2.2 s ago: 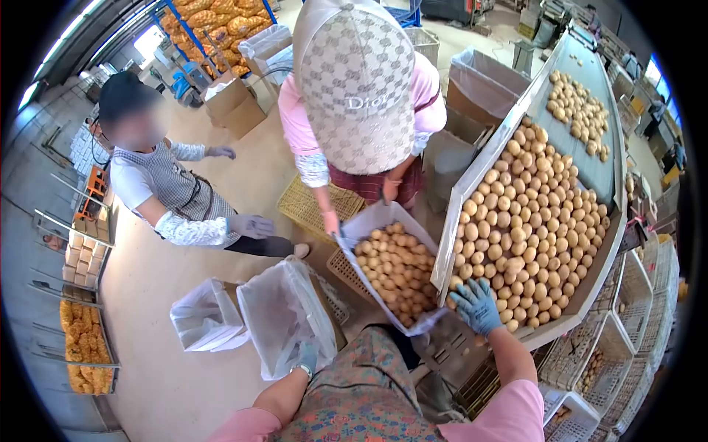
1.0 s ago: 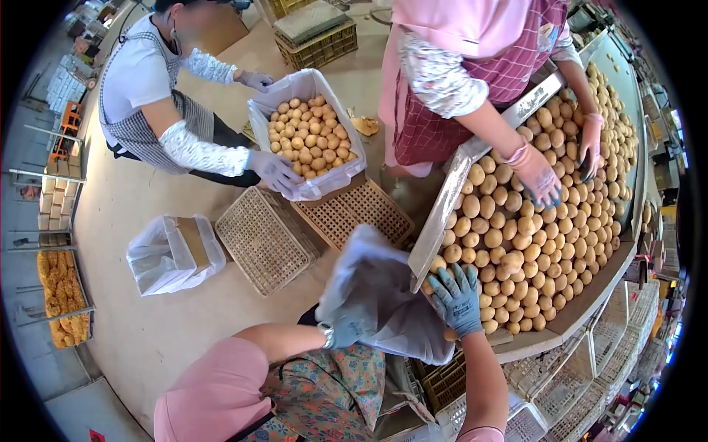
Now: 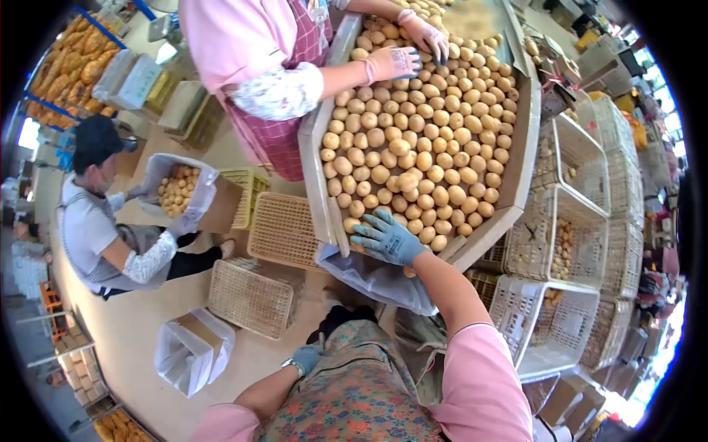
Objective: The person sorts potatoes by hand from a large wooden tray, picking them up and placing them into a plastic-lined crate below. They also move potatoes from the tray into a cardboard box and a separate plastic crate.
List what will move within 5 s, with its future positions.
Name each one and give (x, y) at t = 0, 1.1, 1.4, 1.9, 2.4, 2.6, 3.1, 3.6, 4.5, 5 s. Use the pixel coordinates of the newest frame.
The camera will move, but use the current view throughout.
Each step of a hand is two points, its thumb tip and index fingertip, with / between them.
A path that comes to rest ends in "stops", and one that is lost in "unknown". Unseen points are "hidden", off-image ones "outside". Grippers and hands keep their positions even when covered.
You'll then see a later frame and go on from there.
cardboard box with white plastic liner: (374, 281) (374, 281) (374, 281) (383, 285) (359, 270) stops
left hand: (329, 358)/(324, 352) (334, 272)/(340, 267) (355, 291)/(365, 283) (366, 297)/(374, 293) (360, 247)/(378, 245) (365, 255)/(384, 247) (360, 245)/(384, 241) (356, 243)/(382, 239) (363, 245)/(382, 240) (372, 257)/(382, 247)
right hand: (369, 250)/(355, 240) (370, 252)/(354, 239) (372, 251)/(353, 237) (369, 248)/(355, 238) (367, 254)/(353, 240) (361, 256)/(354, 239) (395, 284)/(397, 270) (385, 263)/(395, 230) (431, 366)/(440, 359) (381, 258)/(380, 240)

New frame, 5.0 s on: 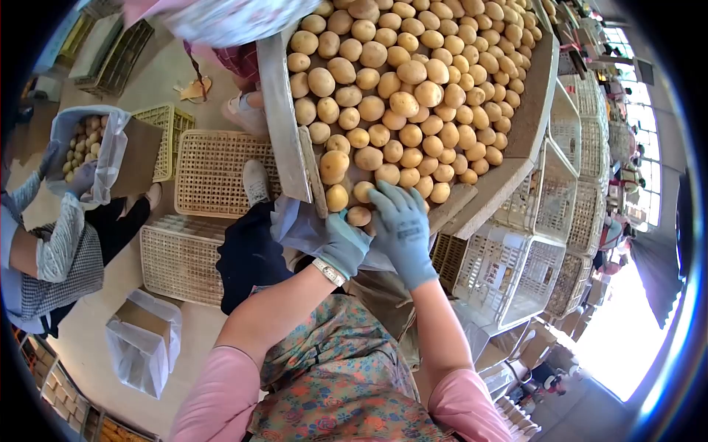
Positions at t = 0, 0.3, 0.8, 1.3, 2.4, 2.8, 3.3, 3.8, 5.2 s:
left hand: (344, 206)/(358, 193) (367, 206)/(361, 186) (332, 200)/(360, 190) (348, 227)/(364, 212) (348, 204)/(368, 189) (340, 203)/(359, 194) (339, 192)/(368, 183) (338, 209)/(365, 202) (350, 203)/(375, 196)
right hand: (375, 214)/(374, 190) (357, 221)/(349, 202) (367, 198)/(376, 171) (428, 233)/(394, 214) (358, 202)/(362, 172) (417, 200)/(430, 181) (401, 236)/(401, 209) (329, 258)/(330, 236) (392, 231)/(408, 202)

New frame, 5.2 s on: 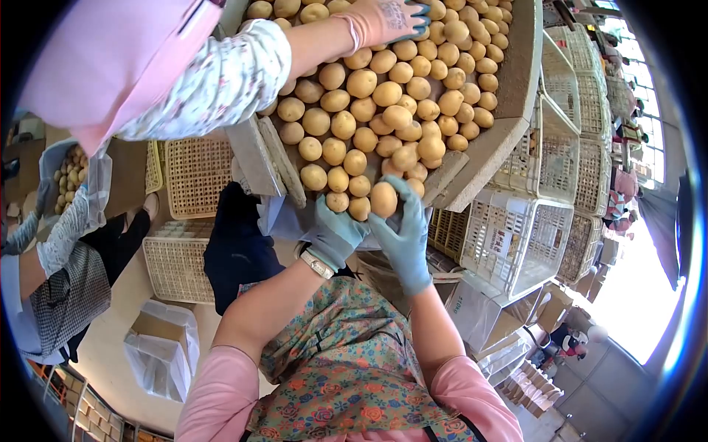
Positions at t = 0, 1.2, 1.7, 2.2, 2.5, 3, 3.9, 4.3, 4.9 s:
right hand: (374, 214)/(388, 180) (390, 265)/(390, 250) (372, 184)/(382, 158) (396, 211)/(399, 191) (393, 190)/(394, 170) (358, 207)/(377, 182) (324, 195)/(316, 165) (389, 179)/(387, 145) (382, 183)/(387, 158)

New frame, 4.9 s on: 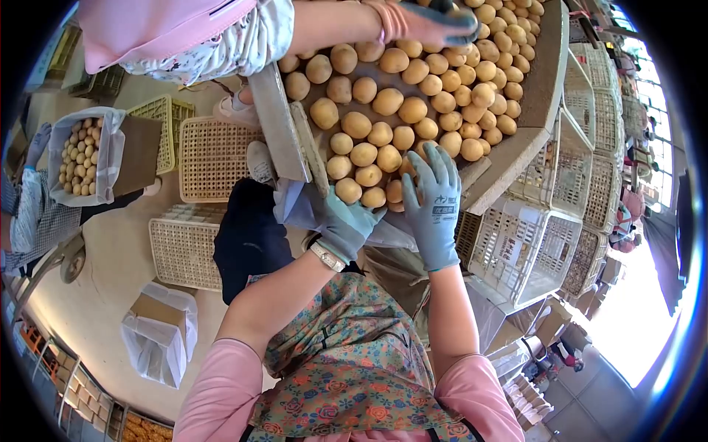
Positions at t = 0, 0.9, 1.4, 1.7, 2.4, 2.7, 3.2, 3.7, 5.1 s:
yellow potato: (410, 166) (490, 180) hidden hidden hidden hidden hidden hidden hidden
small tan potato: hidden (469, 154) (469, 154) (463, 153) (566, 125) hidden hidden hidden hidden
small tan potato: hidden hidden hidden hidden (433, 183) (433, 183) (451, 222) hidden hidden
left hand: (329, 174)/(362, 166) (336, 173)/(365, 162) (338, 174)/(370, 162) (338, 174)/(370, 163) (339, 176)/(370, 164) (340, 172)/(373, 162) (342, 175)/(377, 164) (343, 178)/(379, 169) (335, 178)/(369, 165)
right hand: (408, 179)/(415, 154) (472, 192)/(492, 180) (475, 179)/(490, 163) (412, 183)/(426, 156) (533, 173)/(541, 174) (453, 198)/(464, 186) (440, 230)/(461, 215) (397, 222)/(414, 201) (366, 194)/(388, 154)

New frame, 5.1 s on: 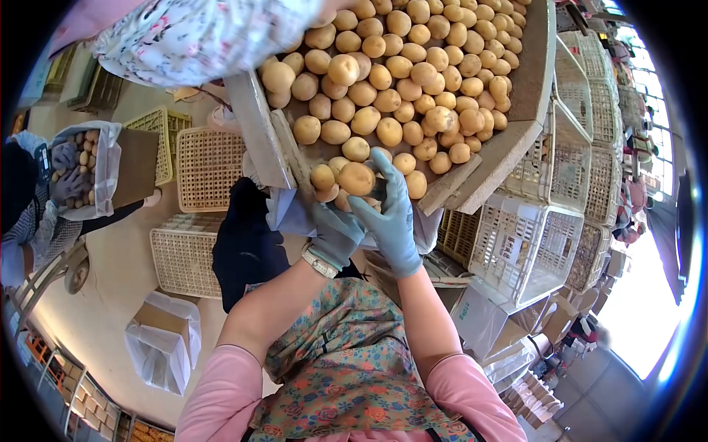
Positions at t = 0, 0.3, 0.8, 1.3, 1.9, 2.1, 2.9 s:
large yellow potato: (356, 179) (368, 182) (385, 197) (375, 221) (425, 277) (513, 302) hidden
left hand: (322, 183)/(356, 168) (331, 185)/(356, 176) (336, 182)/(361, 180) (340, 184)/(364, 179) (345, 189)/(359, 182) (334, 182)/(356, 174) (326, 185)/(353, 169)
right hand: (350, 198)/(371, 156) (364, 201)/(375, 168) (411, 185)/(375, 178) (388, 220)/(380, 210) (434, 269)/(422, 264) (518, 299)/(513, 292) (364, 210)/(355, 188)

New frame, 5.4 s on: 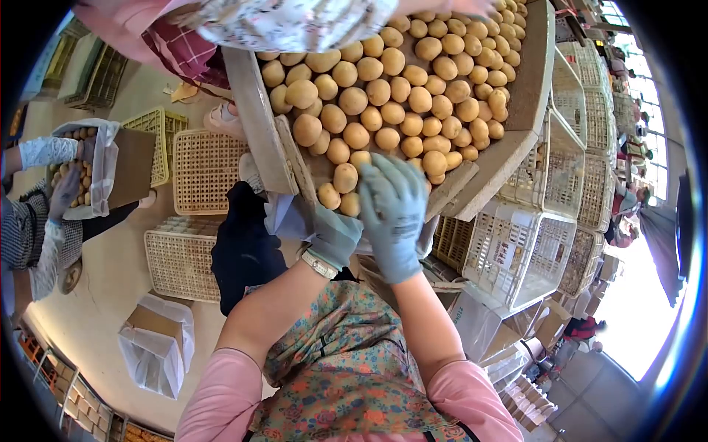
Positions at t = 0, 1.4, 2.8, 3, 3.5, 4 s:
left hand: (327, 190)/(345, 176) (329, 182)/(358, 169) (344, 209)/(345, 190) (374, 212)/(354, 190) (355, 198)/(357, 178) (316, 188)/(337, 178)
right hand: (362, 186)/(362, 167) (461, 237)/(454, 222) (326, 211)/(327, 194) (331, 213)/(333, 196) (393, 249)/(398, 225) (394, 190)/(405, 163)

